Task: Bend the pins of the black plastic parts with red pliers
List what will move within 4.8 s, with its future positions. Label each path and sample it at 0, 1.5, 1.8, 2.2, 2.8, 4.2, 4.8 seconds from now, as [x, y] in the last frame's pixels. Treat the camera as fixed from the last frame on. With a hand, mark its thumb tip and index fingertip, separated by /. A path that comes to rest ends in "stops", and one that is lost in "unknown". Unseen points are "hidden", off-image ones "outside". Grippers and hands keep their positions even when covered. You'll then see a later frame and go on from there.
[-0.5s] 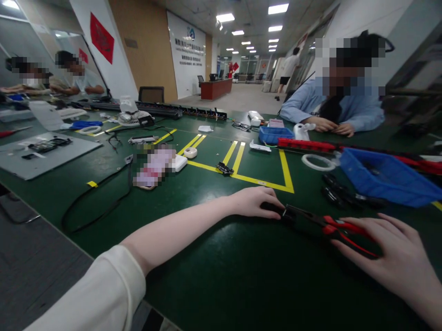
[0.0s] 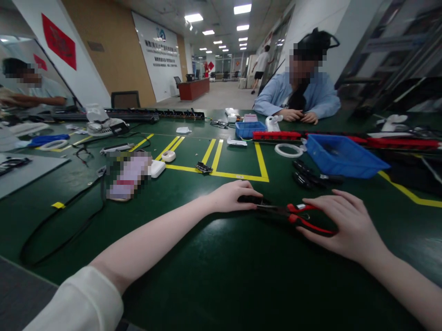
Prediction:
red-handled needle-nose pliers: [296, 215] [285, 238] stops
black plastic part with pins: [254, 201] [292, 190] stops
black plastic part with pins: [203, 168] [203, 168] [203, 168] [210, 174] [243, 213] [238, 210] [238, 210]
left hand: [255, 206]/[262, 198] [244, 176]/[250, 164] [205, 168]/[204, 157] [214, 178]/[216, 171] [243, 220]/[251, 209] [237, 213]/[244, 209] [234, 209]/[245, 211]
right hand: [301, 224]/[302, 202] [299, 258]/[285, 217] [298, 255]/[284, 216] [298, 249]/[283, 213] [296, 247]/[282, 213] [294, 248]/[280, 214] [297, 234]/[284, 216]

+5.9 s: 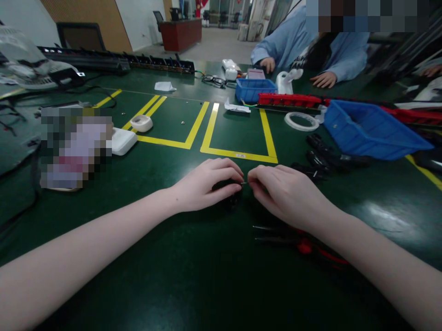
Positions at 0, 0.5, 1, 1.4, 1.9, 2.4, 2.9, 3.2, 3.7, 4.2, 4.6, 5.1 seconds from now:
left hand: [237, 186]/[243, 186] [240, 186]/[242, 190] [232, 198]/[247, 172] [233, 195]/[238, 186] [235, 196]/[238, 193] [235, 196]/[235, 195] [233, 195]/[235, 191] [235, 202]/[240, 188] [236, 201]/[245, 181] stops
right hand: [251, 182]/[249, 183] [246, 186]/[242, 185] [251, 189]/[243, 188] [251, 185]/[244, 184] [246, 191]/[240, 191] [245, 194]/[239, 194] [252, 185]/[245, 187] [252, 186]/[244, 187] [246, 193]/[241, 194] [243, 194]/[240, 195] stops

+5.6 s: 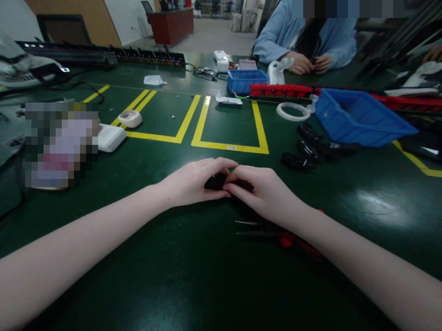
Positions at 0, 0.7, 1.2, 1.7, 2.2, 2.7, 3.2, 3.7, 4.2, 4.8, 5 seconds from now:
red-handled needle-nose pliers: [285, 236] [285, 236] [285, 236] [285, 236] [300, 222] [299, 221] [297, 220] [323, 215] [349, 215] [345, 219] [344, 216]
black plastic part with pins: [217, 182] [218, 180] [221, 181] [228, 182] [230, 187] [231, 188] [230, 185] [231, 188] [241, 200] [239, 210] [241, 209]
left hand: [224, 191]/[237, 169] [226, 191]/[236, 169] [227, 186]/[233, 180] [226, 188]/[231, 184] [228, 190]/[241, 182] [227, 194]/[232, 191] [227, 192]/[235, 184] [228, 196]/[232, 188] [241, 211]/[241, 204] [242, 219]/[245, 212] [242, 219]/[242, 213]
right hand: [228, 186]/[227, 190] [229, 188]/[224, 189] [237, 190]/[226, 183] [289, 253]/[279, 207] [290, 231]/[285, 203] [292, 231]/[287, 200] [308, 238]/[304, 194] [332, 233]/[361, 175] [370, 211]/[357, 189] [373, 227]/[356, 188] [373, 225]/[360, 186]

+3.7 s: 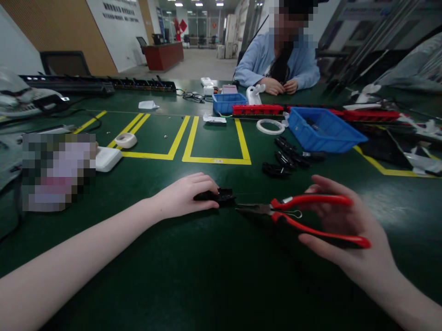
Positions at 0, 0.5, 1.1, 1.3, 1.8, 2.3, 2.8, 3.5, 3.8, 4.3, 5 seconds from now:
red-handled needle-nose pliers: [283, 211] [303, 211] [299, 214] [299, 212] [290, 222] [283, 217] [279, 215] [278, 221] stops
black plastic part with pins: [218, 197] [225, 207] [224, 215] [225, 214] [224, 218] [222, 213] [222, 210] [224, 211] [226, 212] [231, 213] [234, 209]
left hand: [215, 204]/[218, 197] [226, 217]/[226, 210] [226, 223]/[229, 217] [226, 224]/[227, 218] [225, 227]/[226, 220] [225, 222]/[227, 215] [225, 220]/[227, 213] [223, 222]/[224, 216] [223, 221]/[228, 215] [222, 215]/[227, 215] [222, 216]/[227, 216]
right hand: [297, 227]/[313, 178] [323, 206]/[314, 190] [323, 218]/[312, 188] [324, 217]/[314, 187] [315, 238]/[311, 200] [303, 225]/[304, 199] [296, 225]/[300, 198] [290, 233]/[295, 201] [289, 234]/[295, 201] [290, 240]/[297, 203] [289, 237]/[299, 202]

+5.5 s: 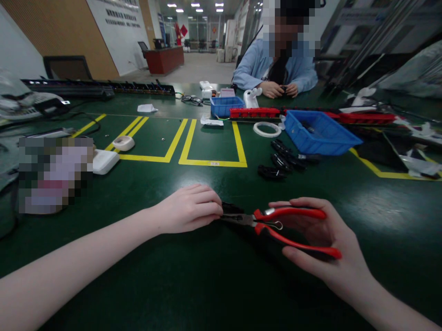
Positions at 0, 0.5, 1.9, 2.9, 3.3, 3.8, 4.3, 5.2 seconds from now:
right hand: [280, 240]/[290, 203] [279, 245]/[289, 205] [281, 247]/[291, 204] [278, 253]/[289, 207] [281, 250]/[293, 210] [285, 246]/[298, 208] [290, 228]/[296, 199] [290, 231]/[295, 203]

